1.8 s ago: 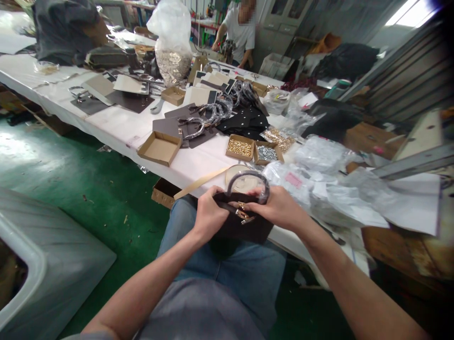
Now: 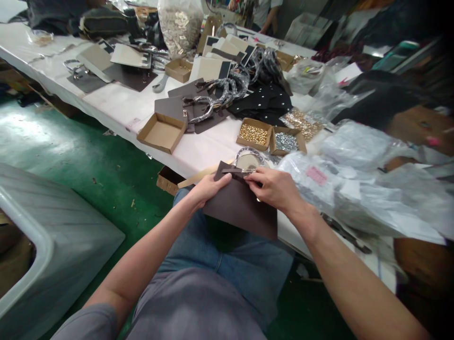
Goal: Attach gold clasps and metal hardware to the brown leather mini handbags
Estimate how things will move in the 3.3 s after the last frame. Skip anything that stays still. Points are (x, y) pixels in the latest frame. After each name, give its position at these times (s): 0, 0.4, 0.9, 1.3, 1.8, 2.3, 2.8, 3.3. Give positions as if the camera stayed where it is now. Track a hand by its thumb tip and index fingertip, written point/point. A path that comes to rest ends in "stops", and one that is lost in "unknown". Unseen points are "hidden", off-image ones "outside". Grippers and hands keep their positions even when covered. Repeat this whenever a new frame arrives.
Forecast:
left hand: (232, 175)/(230, 180) (235, 182)/(231, 181) (236, 184)/(233, 180) (236, 182)/(232, 181) (236, 182)/(233, 181) (237, 182)/(233, 181) (238, 183)/(234, 179) (235, 192)/(233, 184)

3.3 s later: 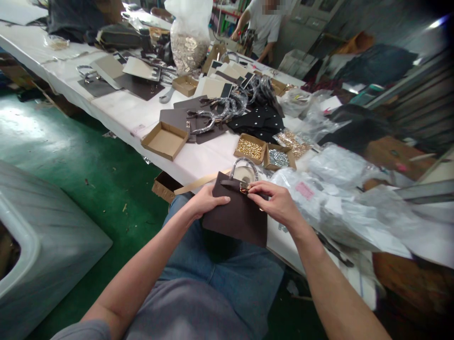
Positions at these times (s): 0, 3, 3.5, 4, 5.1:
brown leather handbag panel with handle: (236, 209) hidden hidden (266, 249) (298, 238)
gold clasp: (245, 187) hidden hidden (276, 230) hidden

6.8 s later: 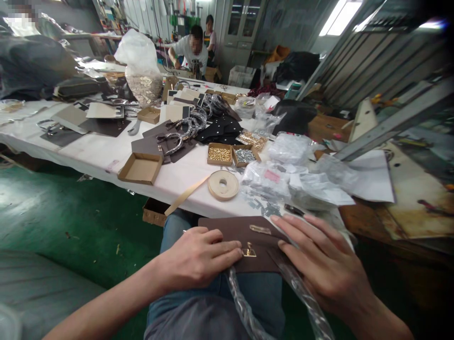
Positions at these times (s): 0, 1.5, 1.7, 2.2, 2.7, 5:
brown leather handbag panel with handle: (245, 247) (234, 241) (235, 204) (229, 194) (220, 196) (220, 201)
left hand: (224, 262)/(241, 251) (226, 219)/(223, 217) (227, 186)/(223, 184) (219, 179)/(211, 177) (213, 180)/(207, 173) (217, 181)/(212, 177)
right hand: (291, 253)/(277, 253) (247, 224)/(240, 215) (243, 187)/(239, 181) (234, 178)/(240, 170) (229, 182)/(233, 175) (308, 209)/(295, 197)

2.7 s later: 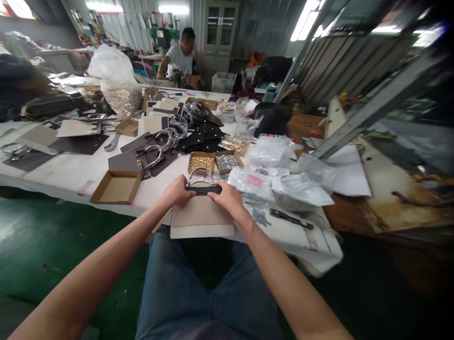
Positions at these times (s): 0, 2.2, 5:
right hand: (210, 194)/(215, 186) (280, 224)/(266, 212) unknown

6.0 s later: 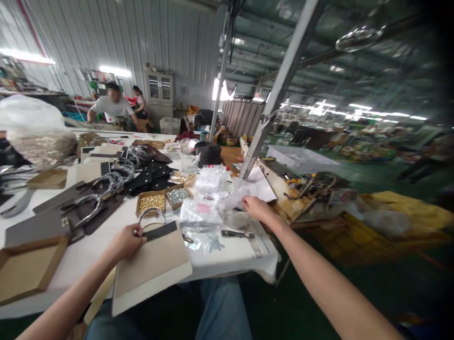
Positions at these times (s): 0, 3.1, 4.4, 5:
right hand: (243, 205)/(243, 207) (170, 225)/(168, 227) (149, 235)/(149, 235) (152, 235)/(148, 239)

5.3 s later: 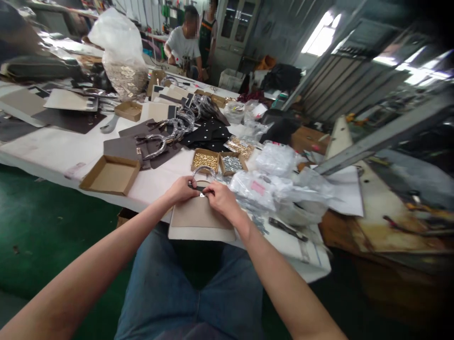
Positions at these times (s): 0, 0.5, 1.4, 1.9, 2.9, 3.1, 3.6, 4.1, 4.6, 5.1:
flat black metal tool: (287, 230) (287, 230) (287, 230) (287, 230) (292, 224) (298, 200) (231, 179) (222, 184) (218, 182) (219, 179)
right hand: (209, 192)/(203, 194) (211, 193)/(205, 194) (208, 192)/(203, 193) (208, 193)/(203, 192) (280, 225)/(283, 223) (301, 201)/(300, 199) (219, 159)/(220, 179) (201, 164)/(208, 181) (197, 164)/(206, 181) (201, 160)/(208, 175)

